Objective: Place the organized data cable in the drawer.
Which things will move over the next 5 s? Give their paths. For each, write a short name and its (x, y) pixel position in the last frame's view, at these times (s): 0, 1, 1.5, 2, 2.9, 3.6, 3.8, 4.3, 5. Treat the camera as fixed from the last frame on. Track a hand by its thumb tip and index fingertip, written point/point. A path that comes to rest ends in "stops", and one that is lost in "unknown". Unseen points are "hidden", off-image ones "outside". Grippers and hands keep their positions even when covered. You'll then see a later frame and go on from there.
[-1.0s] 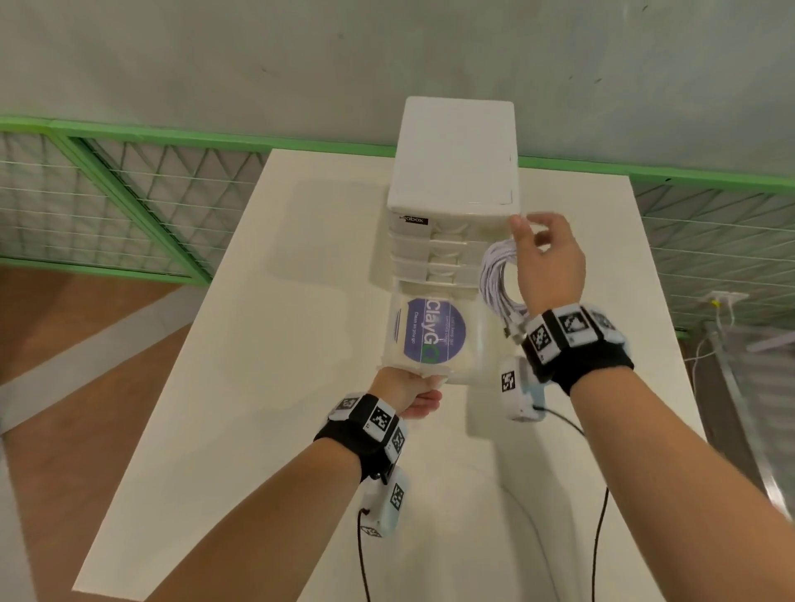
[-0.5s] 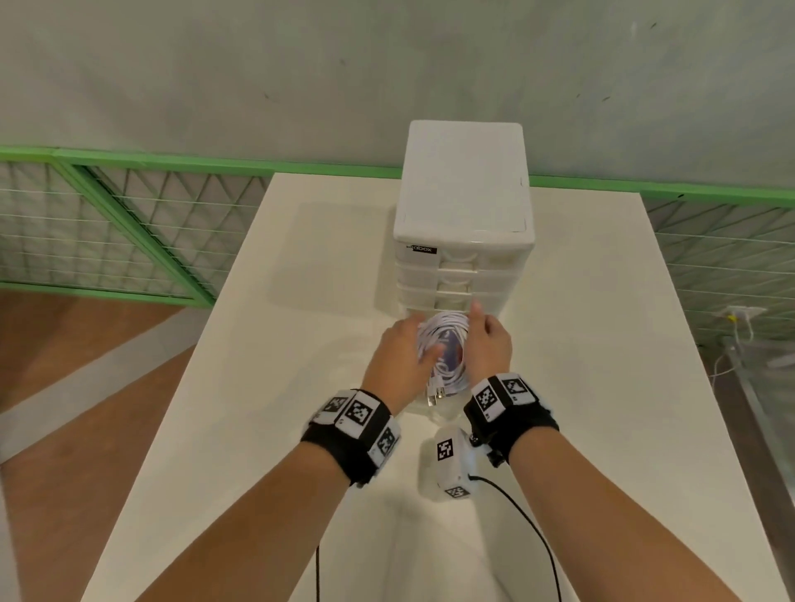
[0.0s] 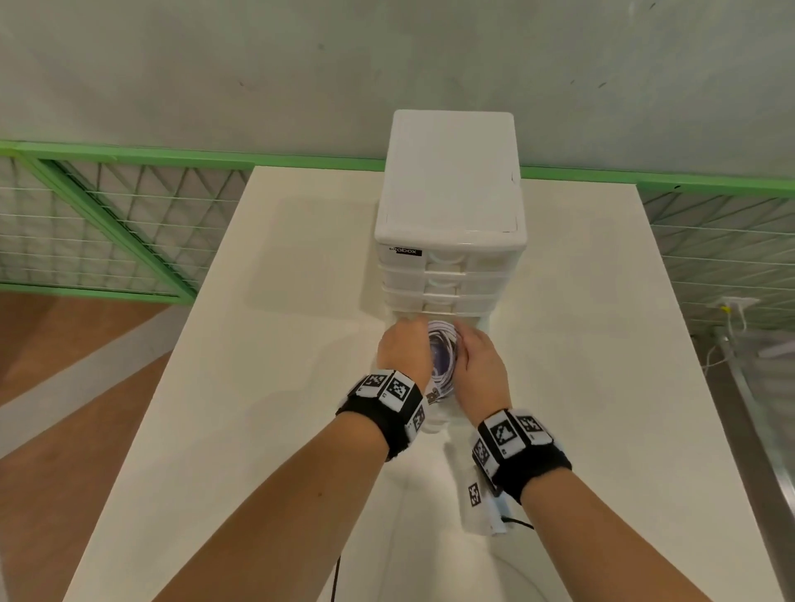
clear plastic drawer: (437, 375) (436, 373) (434, 361) (435, 356) (440, 333) (446, 326) stops
left hand: (421, 329)/(424, 326) (414, 209)/(381, 188) (413, 210)/(381, 184) (412, 211)/(382, 185) (415, 212)/(387, 187) stops
right hand: (458, 342)/(453, 321) (444, 429)/(458, 353) (446, 408)/(454, 320) (455, 402)/(454, 315) (457, 345)/(459, 337) (459, 348)/(506, 310) (456, 335)/(484, 311) (456, 322)/(490, 315) (450, 324)/(493, 317)

